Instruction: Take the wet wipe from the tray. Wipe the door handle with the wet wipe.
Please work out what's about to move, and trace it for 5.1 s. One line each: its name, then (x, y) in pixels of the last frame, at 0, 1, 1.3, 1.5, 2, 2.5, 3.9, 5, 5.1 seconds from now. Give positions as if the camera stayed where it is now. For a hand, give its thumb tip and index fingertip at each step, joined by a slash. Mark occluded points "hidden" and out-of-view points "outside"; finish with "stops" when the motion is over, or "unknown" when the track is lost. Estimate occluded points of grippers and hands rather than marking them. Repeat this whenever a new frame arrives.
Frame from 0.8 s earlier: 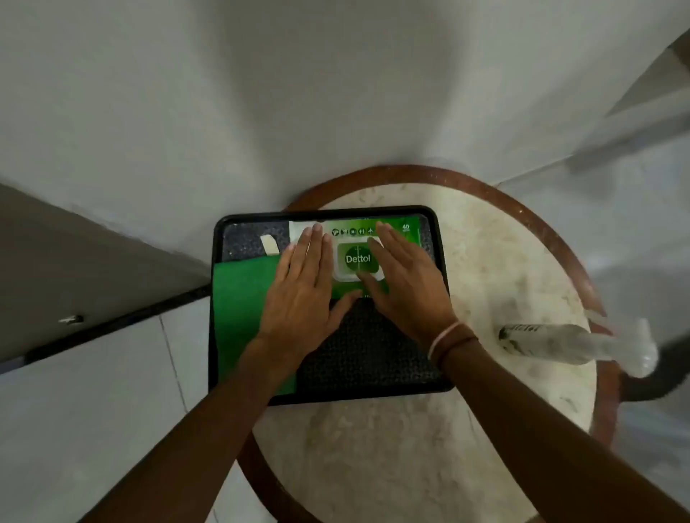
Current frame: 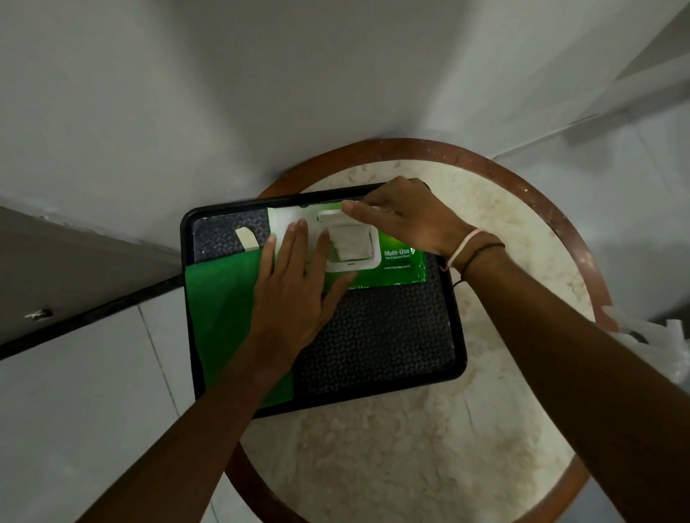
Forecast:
white wet wipe: (350, 243) (277, 273) hidden hidden hidden hidden hidden hidden hidden
green Dettol wipes pack with flip lid: (349, 247) (331, 250) stops
left hand: (345, 271)/(313, 234) (194, 216)/(202, 231) unknown
right hand: (345, 202)/(376, 235) (294, 256)/(275, 252) unknown

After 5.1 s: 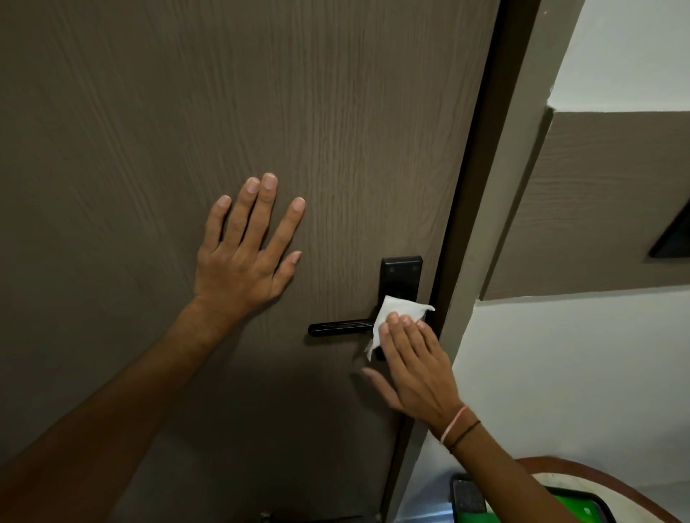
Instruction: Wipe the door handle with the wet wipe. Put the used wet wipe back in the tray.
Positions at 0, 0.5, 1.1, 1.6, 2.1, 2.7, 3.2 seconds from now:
white wet wipe: (397, 322) (374, 320) (338, 327) (391, 323) (328, 323) (400, 359) (419, 451)
left hand: (293, 242)/(286, 192) (294, 244)/(289, 194) (294, 244)/(290, 193) (294, 244)/(289, 194) (294, 244)/(290, 193) (296, 250)/(291, 198) (389, 383)/(390, 381)
right hand: (364, 363)/(384, 312) (332, 343)/(358, 323) (290, 361)/(299, 313) (369, 359)/(376, 317) (321, 348)/(302, 310) (376, 383)/(380, 338) (450, 436)/(424, 423)

